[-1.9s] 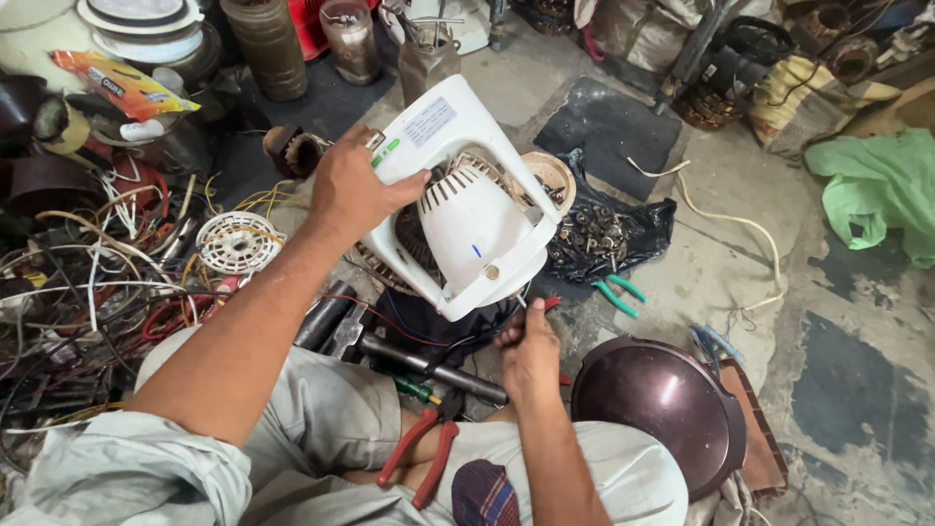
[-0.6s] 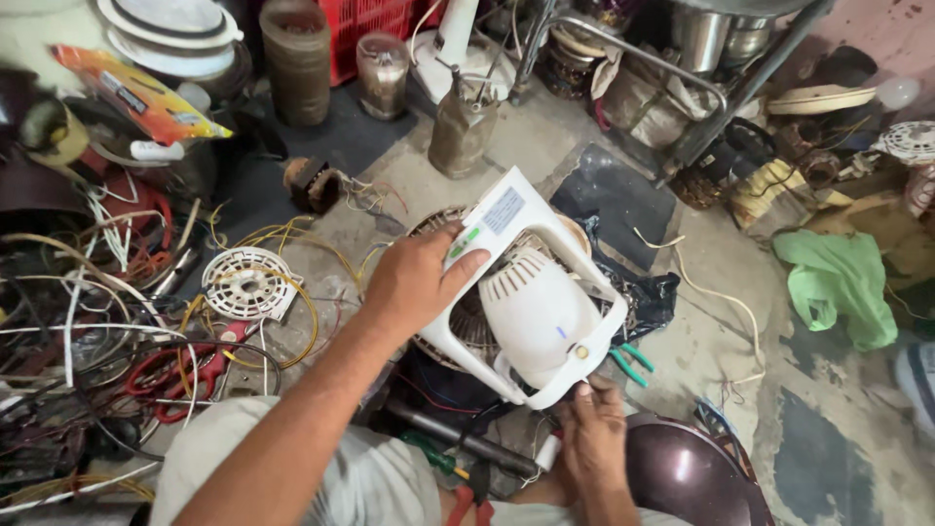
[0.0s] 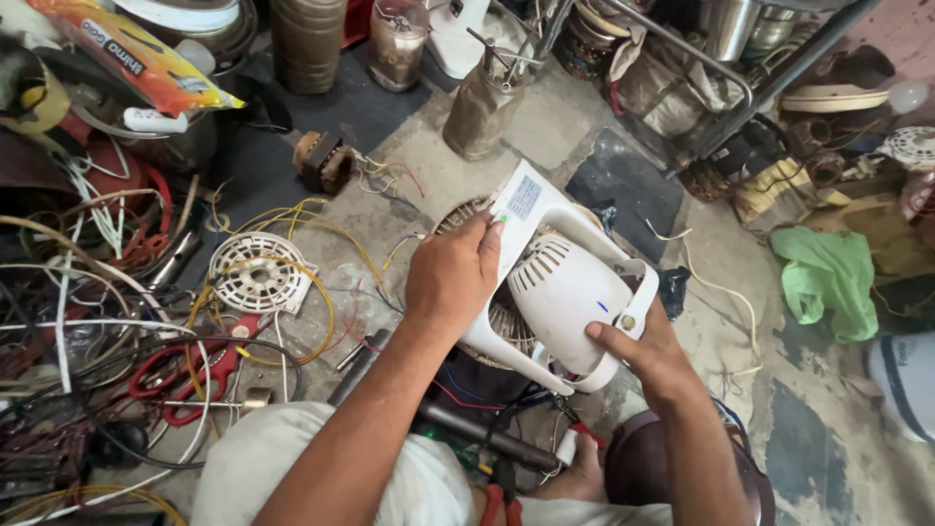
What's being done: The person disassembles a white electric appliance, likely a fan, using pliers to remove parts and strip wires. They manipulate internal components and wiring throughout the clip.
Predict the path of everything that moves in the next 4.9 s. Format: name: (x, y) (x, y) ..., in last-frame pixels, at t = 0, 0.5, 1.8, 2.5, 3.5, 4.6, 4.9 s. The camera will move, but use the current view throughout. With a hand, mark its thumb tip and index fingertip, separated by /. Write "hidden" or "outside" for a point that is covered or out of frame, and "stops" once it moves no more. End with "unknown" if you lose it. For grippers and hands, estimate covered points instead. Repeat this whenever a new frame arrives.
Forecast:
left hand: (498, 228)/(489, 219) (493, 220)/(485, 223) (491, 220)/(485, 220) (579, 427)/(561, 417) (475, 507)/(459, 496) (608, 496)/(574, 473) (608, 501)/(579, 462)
right hand: (592, 328)/(621, 273) (593, 319)/(625, 272) (510, 308)/(535, 227) outside outside/(700, 519) (637, 456)/(635, 438) (637, 450)/(634, 436)

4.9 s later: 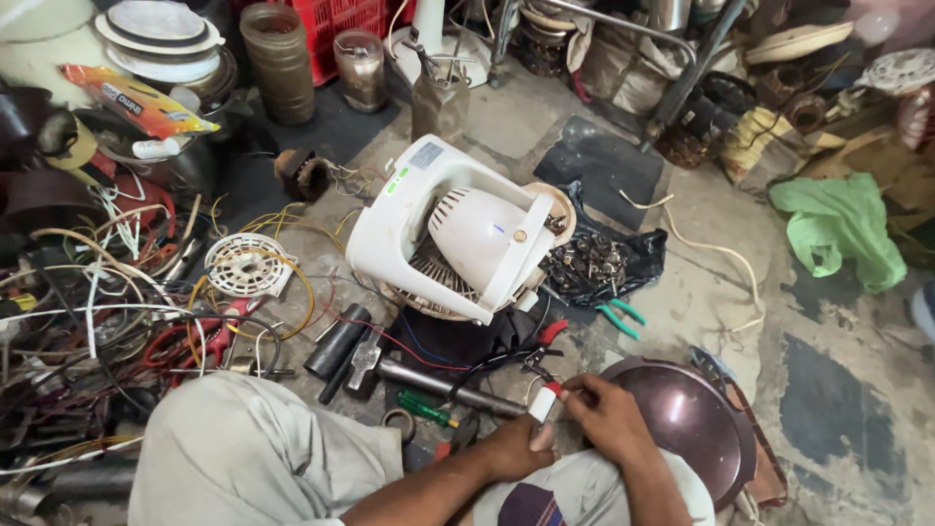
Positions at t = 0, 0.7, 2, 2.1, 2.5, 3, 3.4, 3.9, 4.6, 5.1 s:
white electric fan: (460, 234) (460, 234) (420, 233) (427, 223) (432, 231) (450, 240) stops
bunch of thin colored fan wires: hidden hidden hidden hidden (359, 307) (359, 307) (388, 319) (371, 346) stops
left hand: (555, 459)/(534, 428) (555, 458)/(539, 442) (340, 299)/(311, 248) (348, 307)/(321, 259) (373, 377)/(361, 306) (426, 392)/(437, 368) (380, 319)/(376, 304) (335, 359)/(343, 356) (340, 344)/(343, 367) (337, 350)/(342, 360)
right hand: (566, 397)/(568, 387) (567, 395)/(568, 388) (452, 278)/(497, 263) (465, 267)/(504, 252) (508, 252)/(526, 230) (531, 235)/(554, 205) (518, 404)/(519, 385) (458, 433)/(453, 421) (448, 442)/(442, 430) (441, 447)/(436, 436)

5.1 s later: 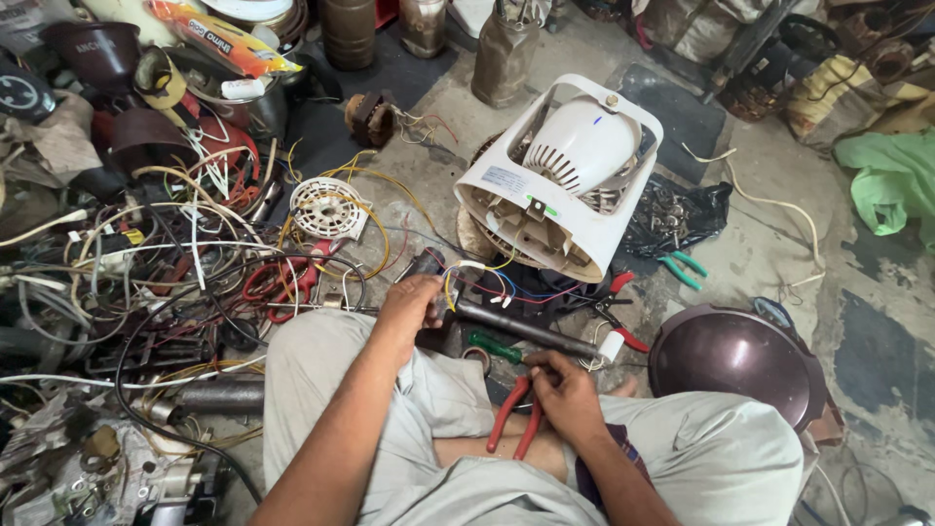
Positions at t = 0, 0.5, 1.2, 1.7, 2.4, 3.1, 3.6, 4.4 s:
bunch of thin colored fan wires: (473, 272) (476, 270) (473, 267) (476, 263) (485, 274) (494, 278) stops
left hand: (438, 280)/(443, 290) (449, 283)/(455, 285) (447, 286)/(451, 287) (431, 275)/(419, 264) (478, 287)/(480, 278) (486, 291)/(488, 286) (487, 291)/(491, 283) (493, 296)/(494, 290)
right hand: (535, 373)/(528, 364) (538, 368)/(531, 361) (537, 366)/(533, 354) (504, 286)/(501, 280) (501, 302)/(500, 277) (508, 300)/(506, 290) (511, 296)/(504, 288) (514, 297)/(508, 296)

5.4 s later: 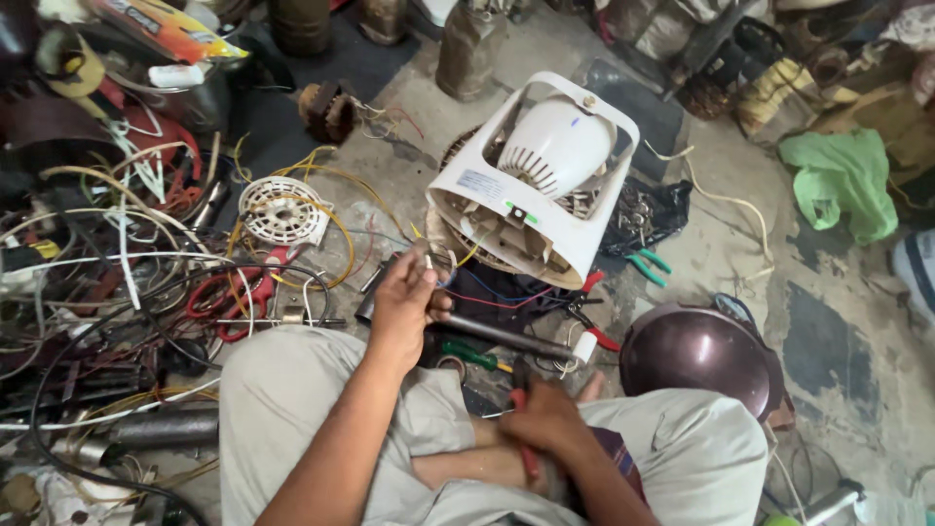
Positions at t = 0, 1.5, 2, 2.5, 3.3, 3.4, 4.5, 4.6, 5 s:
large red-handled pliers: (522, 409) (512, 333) (512, 336) (508, 338) (506, 352) (504, 354) (499, 347) (500, 350) (496, 355)
bunch of thin colored fan wires: (443, 260) (464, 285) (461, 285) (450, 279) (455, 281) (447, 278) stops
left hand: (432, 271)/(433, 253) (458, 291)/(467, 297) (462, 296)/(468, 295) (461, 296)/(465, 293) (501, 323)/(456, 318) (481, 311)/(463, 303) (455, 299)/(455, 288) (459, 299)/(456, 287) (465, 300)/(461, 293)
right hand: (506, 421)/(527, 383) (528, 380)/(516, 335) (528, 379)/(519, 339) (521, 391)/(515, 346) (501, 409)/(497, 382) (498, 410)/(493, 382) (493, 413)/(487, 375) (494, 409)/(493, 374) (484, 405)/(488, 373)

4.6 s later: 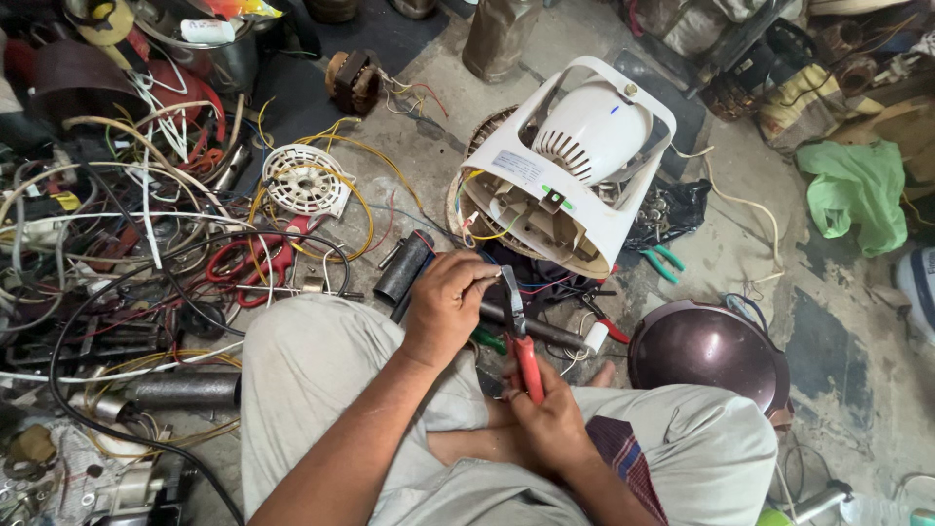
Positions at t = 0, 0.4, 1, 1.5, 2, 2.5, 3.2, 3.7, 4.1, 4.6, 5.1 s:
right hand: (510, 393)/(511, 359) (500, 389)/(505, 357) (509, 388)/(514, 347) (524, 393)/(518, 375) (519, 385)/(522, 353) (509, 388)/(505, 375) (515, 391)/(516, 357) (519, 391)/(523, 359) (509, 377)/(527, 339) (510, 391)/(511, 355) (511, 378)/(523, 341)

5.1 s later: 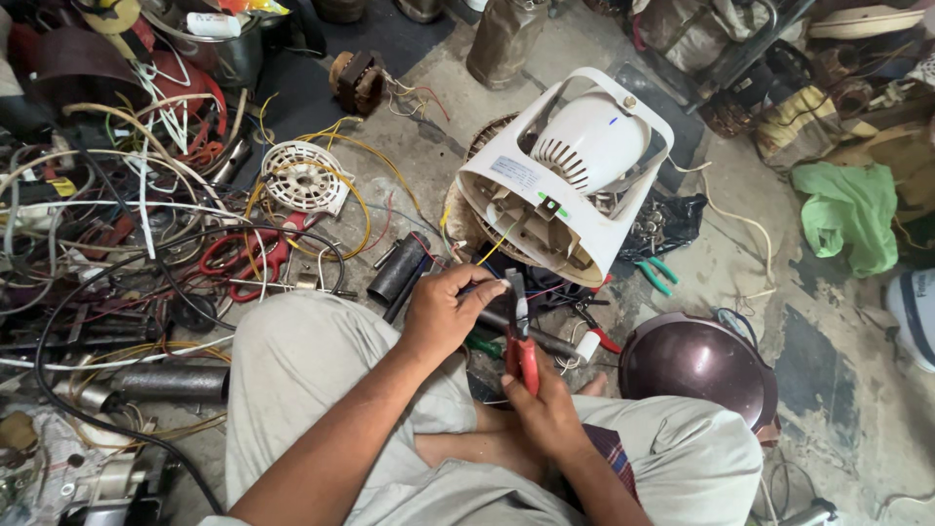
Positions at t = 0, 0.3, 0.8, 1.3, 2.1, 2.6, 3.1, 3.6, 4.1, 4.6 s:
large red-handled pliers: (522, 336) (529, 356) (509, 378) stops
bunch of thin colored fan wires: (479, 267) (485, 268) (490, 270) (498, 276) (498, 283) (509, 281) stops
left hand: (499, 284)/(492, 280) (491, 284)/(496, 272) (496, 284)/(499, 280) (499, 275)/(497, 268) (502, 289)/(493, 275) (509, 292)/(508, 289) (505, 287)/(509, 282) (500, 289)/(507, 300) (498, 283)/(501, 292) (506, 291)/(504, 286)
right hand: (508, 381)/(522, 344) (512, 389)/(521, 371) (522, 339)/(528, 322) (515, 289)/(514, 287) (518, 307)/(527, 299) (547, 299)/(545, 285) (529, 300)/(525, 301) (524, 297)/(519, 293) (533, 291)/(528, 283) (527, 295)/(530, 289)

